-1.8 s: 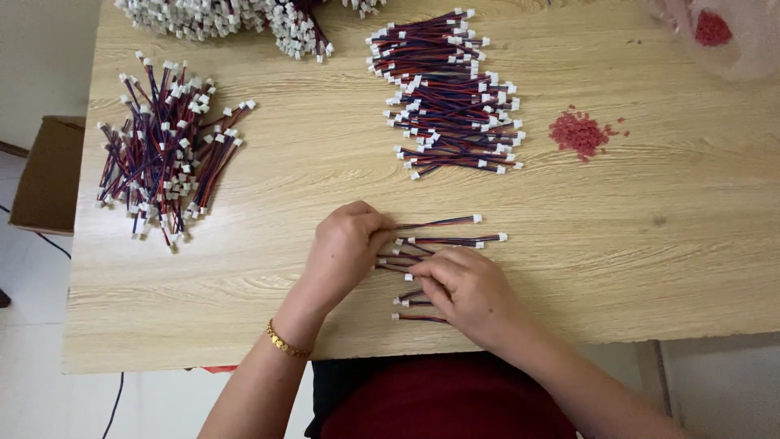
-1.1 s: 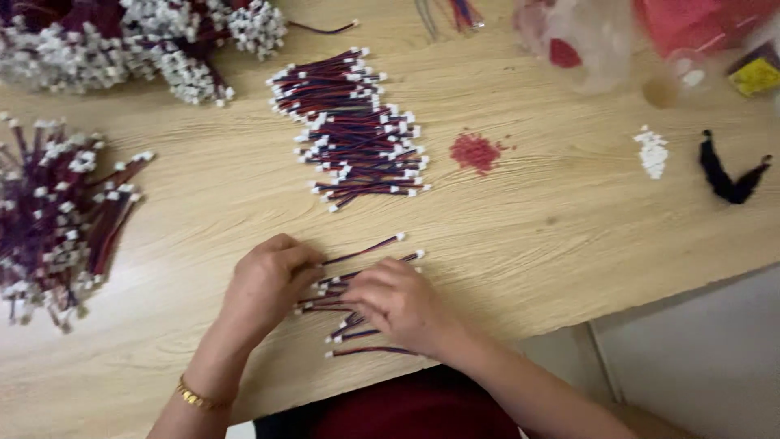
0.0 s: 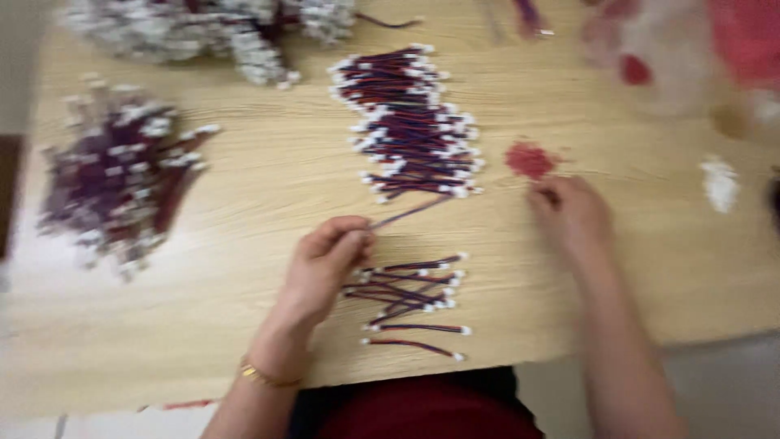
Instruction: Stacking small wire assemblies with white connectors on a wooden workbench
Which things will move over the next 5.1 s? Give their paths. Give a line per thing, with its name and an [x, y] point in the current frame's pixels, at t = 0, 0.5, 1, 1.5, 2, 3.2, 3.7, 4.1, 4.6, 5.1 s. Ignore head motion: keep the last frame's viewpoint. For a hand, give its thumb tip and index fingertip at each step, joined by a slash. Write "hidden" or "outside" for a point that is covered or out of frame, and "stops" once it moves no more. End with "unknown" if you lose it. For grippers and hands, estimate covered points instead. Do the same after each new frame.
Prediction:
red and blue wire with white connectors: [408, 212] [415, 220] [417, 229] [419, 231] [426, 239] [424, 263] [443, 243] [437, 254] [408, 259] [405, 257]
small batch of red and blue wires: [412, 302] [412, 302] [412, 302] [412, 302] [412, 302] [412, 302] [412, 302] [412, 302] [412, 302] [379, 303]
left hand: [360, 236]/[366, 225] [356, 234]/[362, 227] [367, 244]/[360, 223] [370, 246]/[361, 223] [380, 251]/[370, 226] [381, 267]/[377, 227] [352, 257]/[355, 236] [350, 271]/[354, 262] [318, 295]/[321, 276] [328, 283]/[328, 269]
right hand: [535, 194]/[538, 190] [518, 215]/[524, 210] [384, 261]/[380, 248] [392, 264]/[388, 251] [396, 250]/[396, 246] [395, 268]/[386, 265] [419, 246]/[409, 237] [405, 260]/[401, 251] [384, 273]/[377, 259] [381, 269]/[373, 254]

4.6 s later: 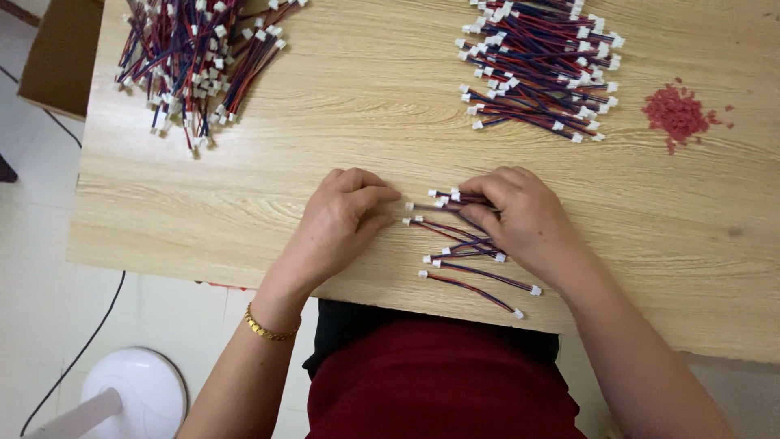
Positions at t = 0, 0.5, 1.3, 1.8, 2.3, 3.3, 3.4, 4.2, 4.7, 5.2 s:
red and blue wire with white connectors: [494, 200] [491, 196] [492, 193] [485, 185] [490, 183] [500, 185] [500, 188] [475, 185] stops
small batch of red and blue wires: [466, 244] [464, 240] [469, 243] [464, 235] [468, 231] [479, 223] [479, 225] [471, 227] stops
left hand: [389, 216]/[397, 196] [402, 206]/[405, 191] [408, 195]/[408, 195] [392, 208]/[398, 194] [403, 254]/[407, 221] [441, 294]/[428, 196] [452, 300]/[434, 194] [466, 95]/[473, 75] [476, 88]/[486, 74] [467, 84]/[473, 71]
right hand: [466, 209]/[462, 191] [465, 203]/[460, 185] [479, 201]/[475, 184] [481, 242]/[489, 234] [487, 253]/[499, 200] [502, 281]/[552, 186] [505, 269]/[560, 181] [640, 151]/[647, 136] [678, 145]/[689, 145] [682, 147]/[691, 141]

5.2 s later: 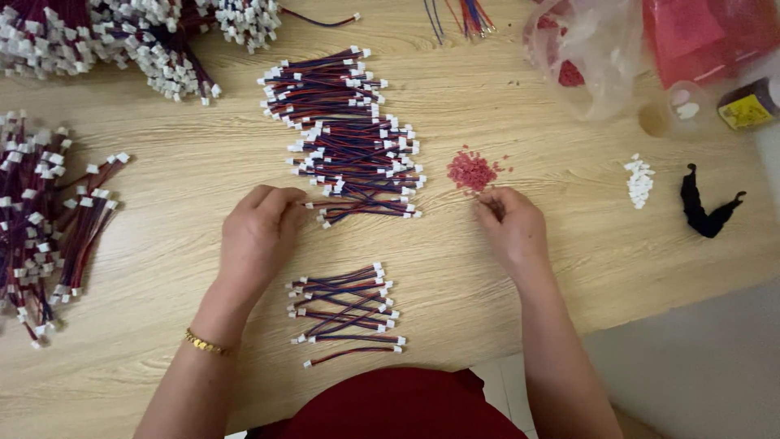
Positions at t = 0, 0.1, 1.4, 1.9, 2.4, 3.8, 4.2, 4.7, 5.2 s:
red and blue wire with white connectors: [353, 204] [350, 201] [341, 218] [337, 234] [349, 246] [354, 264] [324, 285] stops
red and blue wire with white connectors: hidden hidden hidden hidden hidden hidden hidden [380, 186] [357, 208]
left hand: [299, 208]/[300, 198] [296, 205]/[298, 196] [292, 227]/[282, 208] [308, 244]/[303, 223] [315, 249]/[308, 224] [320, 276]/[316, 244] [330, 191]/[336, 187] [339, 191]/[343, 180] [303, 234]/[307, 221]
right hand: [478, 207]/[482, 200] [475, 207]/[480, 199] [323, 243]/[311, 234] [309, 245]/[302, 239] [316, 250]/[310, 245] [329, 275]/[317, 270] [330, 276]/[319, 271] [495, 202]/[496, 195] [480, 200]/[483, 193]

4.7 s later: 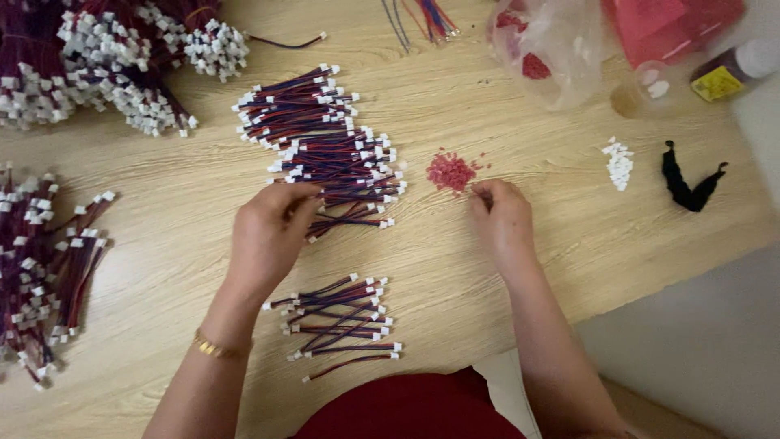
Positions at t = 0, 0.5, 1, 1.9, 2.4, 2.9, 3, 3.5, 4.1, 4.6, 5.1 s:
red and blue wire with white connectors: [356, 195] [336, 219] [333, 230] [326, 252] [330, 266] [333, 272] [333, 273] [333, 272] [338, 282] [342, 275] [329, 297]
left hand: [316, 204]/[318, 193] [285, 249]/[288, 237] [289, 254]/[293, 244] [293, 264]/[287, 245] [296, 274]/[287, 249] [295, 273]/[287, 244] [296, 275]/[288, 245] [291, 277]/[284, 249] [303, 283]/[294, 252] [297, 283]/[289, 251] [295, 301]/[295, 271]
right hand: [475, 199]/[475, 191] [460, 198]/[462, 191] [439, 219]/[447, 218] [292, 268]/[289, 262] [294, 281]/[293, 273] [297, 280]/[288, 275] [300, 283]/[291, 275] [302, 280]/[295, 272] [304, 289]/[294, 289] [305, 283]/[300, 277] [302, 299]/[293, 297]

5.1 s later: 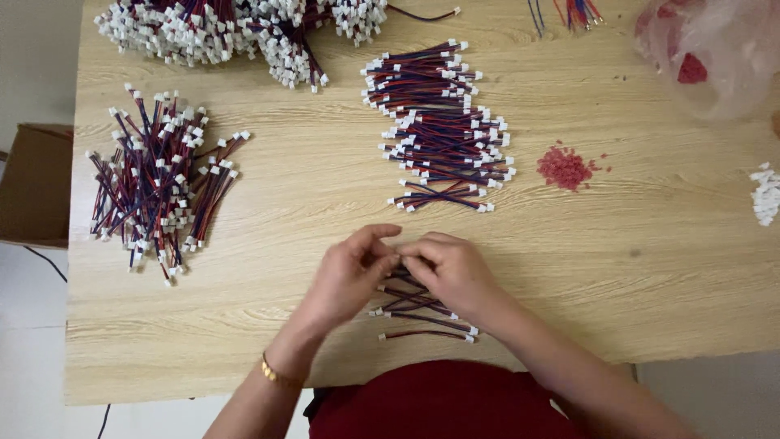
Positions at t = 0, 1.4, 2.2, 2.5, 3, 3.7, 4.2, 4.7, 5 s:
red and blue wire with white connectors: hidden [415, 201] [449, 216] [447, 217] [450, 230] [450, 241] stops
left hand: [397, 259]/[400, 232] [371, 203]/[371, 190] [403, 218]/[408, 209] [405, 220]/[409, 210] [410, 228]/[405, 209] [406, 236]/[404, 210] stops
right hand: [406, 258]/[397, 255] [577, 204]/[582, 199] [451, 234]/[443, 221] [430, 223]/[422, 212] [416, 232]/[412, 219] [418, 242]/[414, 235] [414, 246]/[410, 233] [424, 246]/[420, 230] [428, 243]/[428, 232]

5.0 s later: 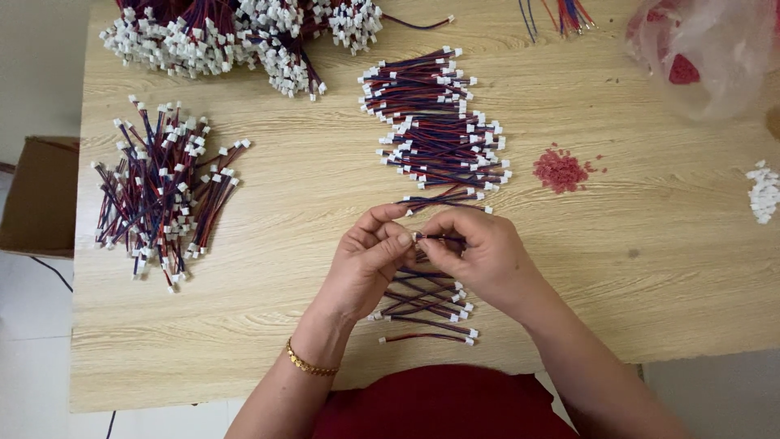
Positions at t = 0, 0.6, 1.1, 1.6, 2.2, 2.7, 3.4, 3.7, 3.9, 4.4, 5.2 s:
red and blue wire with white connectors: [451, 239] [452, 248] [449, 239] [434, 262] [435, 261] [435, 261] [435, 261] [435, 261] [435, 261] hidden hidden
red and blue wire with white connectors: hidden hidden hidden hidden [443, 203] [443, 203] [443, 203] [441, 202] [443, 197] [450, 204] [454, 222]
left hand: [408, 236]/[404, 212] [416, 238]/[411, 215] [409, 235]/[405, 207] [406, 265]/[410, 242] [382, 229]/[384, 214] [393, 218]/[392, 197] [404, 212]/[400, 194] [403, 211]/[402, 205] [404, 207]/[403, 201] [408, 218]/[405, 211] [417, 226]/[419, 218]
right hand: [425, 243]/[424, 231] [425, 239]/[417, 236] [420, 239]/[414, 230] [421, 260]/[410, 252] [583, 206]/[573, 197] [561, 219]/[564, 209] [547, 212]/[555, 207] [531, 220]/[536, 209] [511, 229]/[512, 222] [474, 227]/[474, 217] [442, 250]/[440, 229]

